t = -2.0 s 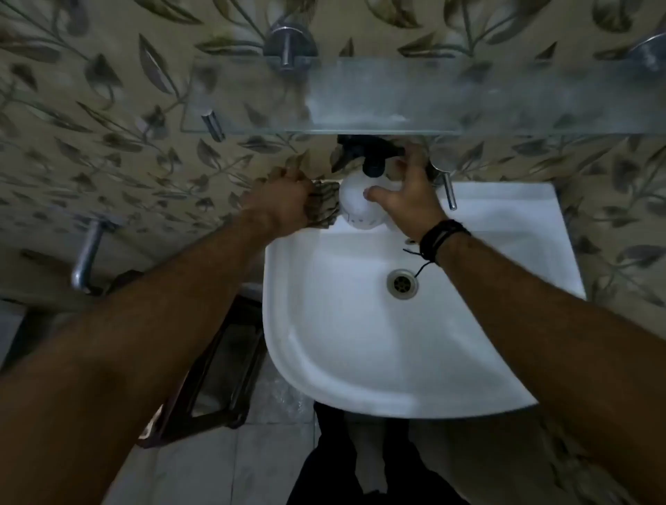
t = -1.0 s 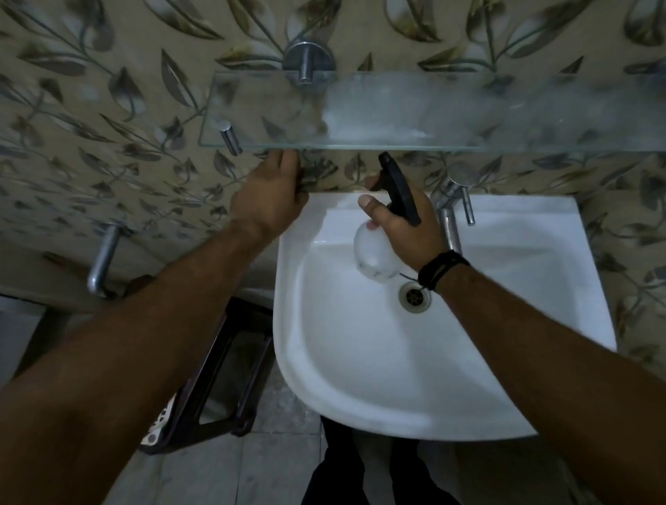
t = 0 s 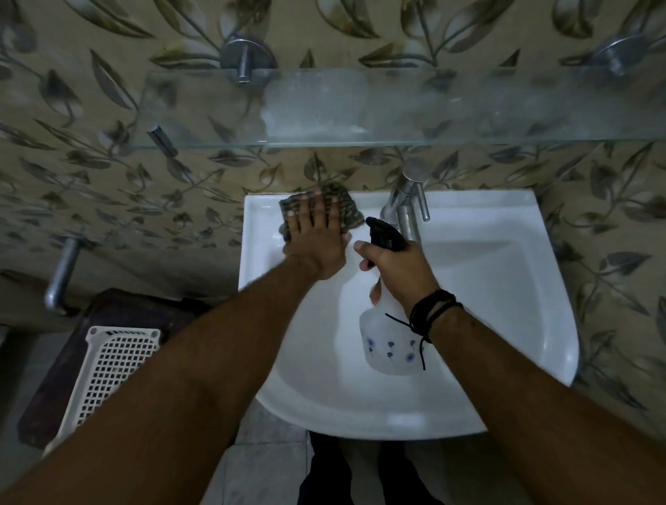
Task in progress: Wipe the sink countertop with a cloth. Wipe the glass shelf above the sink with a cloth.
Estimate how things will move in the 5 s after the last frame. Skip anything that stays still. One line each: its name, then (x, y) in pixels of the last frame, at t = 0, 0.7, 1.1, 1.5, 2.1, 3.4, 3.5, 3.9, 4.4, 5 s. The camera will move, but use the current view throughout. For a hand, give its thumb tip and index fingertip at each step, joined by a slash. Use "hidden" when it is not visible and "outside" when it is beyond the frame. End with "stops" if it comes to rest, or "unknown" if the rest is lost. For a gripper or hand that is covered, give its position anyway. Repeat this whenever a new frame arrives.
white spray bottle with black trigger: (389, 309) (472, 321) (541, 331) (532, 318) (585, 320) (517, 346) (497, 334) (434, 269) (418, 239) (431, 253)
dark checked cloth: (321, 211) (396, 251) (442, 228) (444, 219) (510, 210) (460, 260) (443, 250) outside (240, 90) (229, 97)
left hand: (346, 231)/(331, 197) (407, 283)/(408, 235) (448, 256)/(442, 215) (465, 237)/(456, 210) (546, 236)/(536, 202) (425, 282)/(462, 234) (402, 269)/(439, 217) (190, 24)/outside (235, 93)/(243, 47) (273, 95)/(254, 64)
right hand: (357, 240)/(360, 238) (443, 249)/(445, 251) (511, 252)/(521, 240) (512, 243)/(518, 224) (572, 246)/(568, 252) (492, 268)/(483, 272) (464, 248)/(463, 261) (377, 142)/(382, 160) (349, 126)/(357, 163) (360, 137)/(366, 136)

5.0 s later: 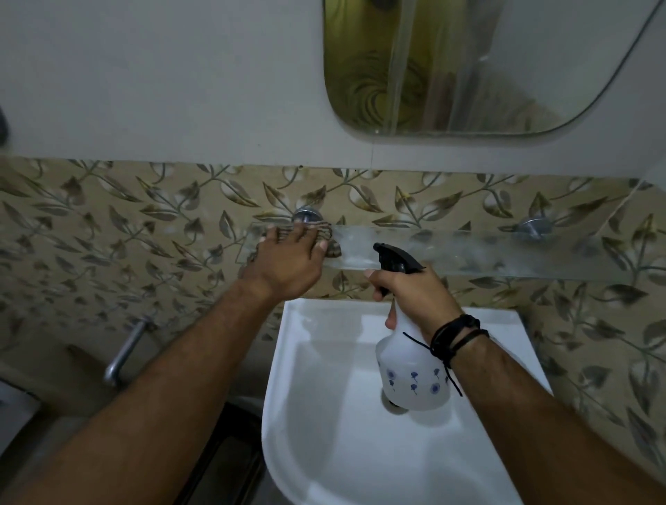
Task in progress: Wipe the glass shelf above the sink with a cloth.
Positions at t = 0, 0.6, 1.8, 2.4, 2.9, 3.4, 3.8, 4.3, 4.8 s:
white spray bottle with black trigger: (410, 338) (425, 336) (446, 336) (489, 341) (541, 353) (595, 360) (656, 373) outside (607, 364)
dark checked cloth: (297, 239) (300, 244) (366, 247) (397, 243) (465, 246) (441, 242) (520, 258) (579, 255) (514, 258)
left hand: (321, 241)/(312, 223) (327, 250)/(312, 232) (397, 255)/(390, 236) (419, 252)/(408, 229) (500, 257)/(487, 234) (471, 252)/(458, 226) (543, 272)/(538, 243) (618, 275)/(607, 244) (548, 284)/(542, 252)
right hand: (368, 267)/(371, 267) (388, 269)/(390, 285) (408, 266)/(411, 275) (449, 273)/(452, 283) (507, 278)/(508, 290) (560, 282)/(560, 302) (623, 287)/(627, 309) (655, 293)/(652, 313) (568, 281)/(574, 293)

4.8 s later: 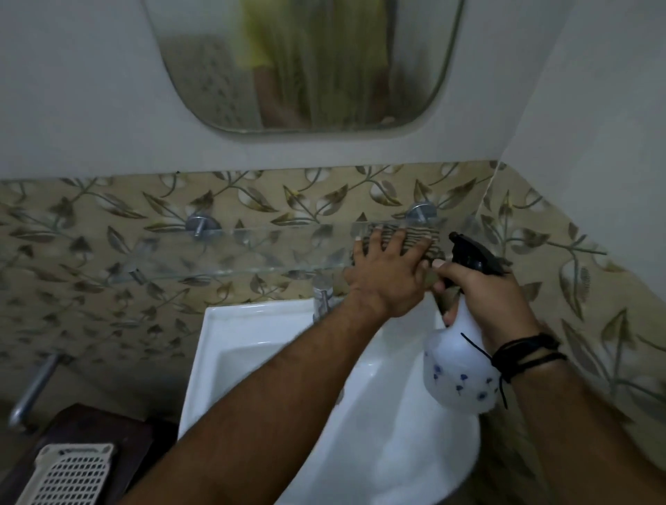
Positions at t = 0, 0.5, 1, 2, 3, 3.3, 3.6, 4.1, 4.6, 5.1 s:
white spray bottle with black trigger: (462, 333) (338, 334) (290, 348) (298, 341) (440, 350) (460, 355) (453, 361) (366, 356) (295, 342) (258, 323)
dark checked cloth: (400, 244) (230, 247) (128, 278) (240, 252) (429, 257) (464, 251) (459, 251) (322, 251) (208, 260) (103, 264)
left hand: (427, 265)/(425, 236) (234, 259)/(242, 235) (115, 257)/(133, 255) (218, 262)/(250, 247) (406, 245)/(435, 250) (442, 238)/(475, 242) (432, 241)/(461, 248) (299, 246)/(329, 240) (187, 262)/(220, 251) (78, 266)/(113, 249)
right hand: (432, 261)/(432, 272) (305, 267)/(316, 278) (254, 285)/(258, 291) (285, 287)/(284, 303) (439, 292)/(431, 300) (464, 297)/(453, 305) (452, 301)/(445, 315) (362, 296)/(358, 307) (275, 283)/(277, 274) (240, 255)/(229, 261)

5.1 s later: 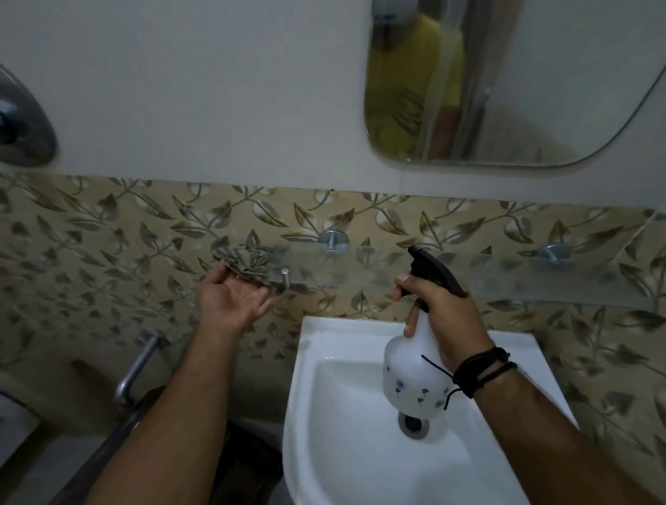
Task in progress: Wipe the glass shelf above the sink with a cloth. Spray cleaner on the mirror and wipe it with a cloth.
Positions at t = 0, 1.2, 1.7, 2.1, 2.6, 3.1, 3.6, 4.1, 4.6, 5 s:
white spray bottle with black trigger: (421, 344) outside outside outside outside (561, 46) (536, 88) (531, 142) (515, 209) (511, 234)
dark checked cloth: (248, 264) outside outside outside outside outside outside outside (370, 66) (368, 158)
left hand: (231, 263)/(255, 252) outside outside outside outside outside outside outside (391, 109)/(386, 63) (377, 197)/(387, 155)
right hand: (402, 275)/(399, 280) outside outside outside outside outside outside (509, 38)/(493, 72) (487, 125)/(479, 133) (481, 155)/(473, 169)

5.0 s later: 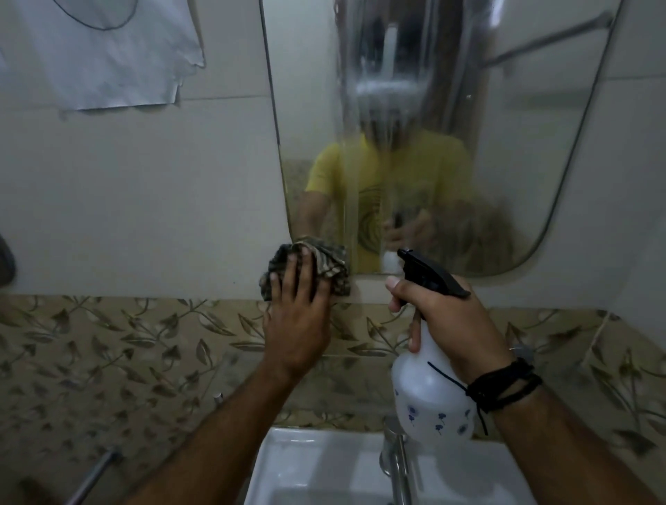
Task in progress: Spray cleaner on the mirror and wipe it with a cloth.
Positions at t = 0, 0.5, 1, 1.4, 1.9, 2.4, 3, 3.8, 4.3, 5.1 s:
white spray bottle with black trigger: (432, 359) (434, 361) (446, 351) (446, 320) (447, 286) (456, 257) (461, 232) (490, 213) (520, 98) (531, 143)
dark checked cloth: (305, 269) (336, 267) (339, 261) (325, 161) (331, 123) (327, 119) (333, 30) outside outside outside
left hand: (318, 304)/(322, 266) (359, 304)/(359, 273) (367, 290)/(363, 256) (361, 184)/(350, 140) (370, 149)/(353, 95) (368, 143)/(352, 89) (379, 62)/outside (385, 12)/outside outside outside
right hand: (392, 277)/(390, 288) (398, 279)/(395, 288) (411, 273)/(413, 301) (411, 238)/(413, 264) (415, 202)/(412, 225) (421, 167)/(416, 183) (429, 129)/(425, 150) (456, 103)/(449, 129) outside (493, 23)/(488, 48)

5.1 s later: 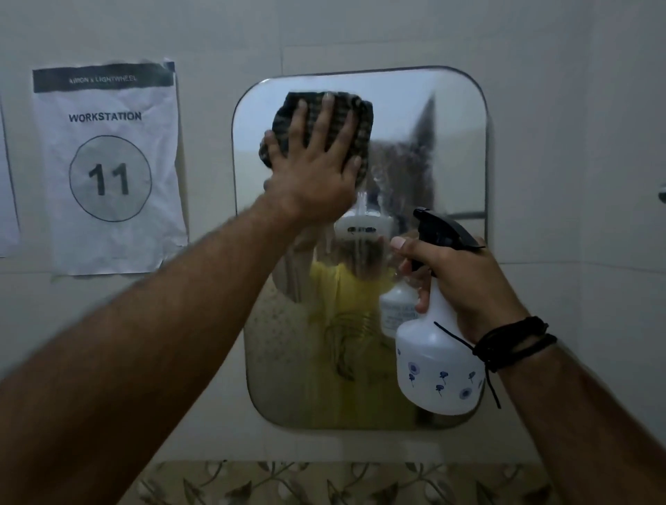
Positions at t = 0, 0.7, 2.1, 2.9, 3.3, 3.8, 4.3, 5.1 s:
white spray bottle with black trigger: (440, 323) (454, 331) (448, 405) (449, 427) (460, 478) (467, 503) outside (477, 427)
dark checked cloth: (317, 135) (324, 127) (336, 265) (329, 282) (325, 291) (329, 322) (351, 395) (369, 297)
left hand: (354, 157)/(348, 109) (367, 149)/(354, 100) (376, 289)/(360, 242) (370, 307)/(354, 260) (364, 316)/(349, 270) (367, 349)/(352, 304) (386, 429)/(376, 380) (408, 324)/(395, 277)
right hand: (397, 241)/(399, 252) (409, 250)/(408, 257) (405, 319)/(402, 317) (407, 338)/(407, 342) (415, 380)/(411, 385) (419, 401)/(421, 422) (421, 411)/(422, 425) (432, 339)/(429, 351)

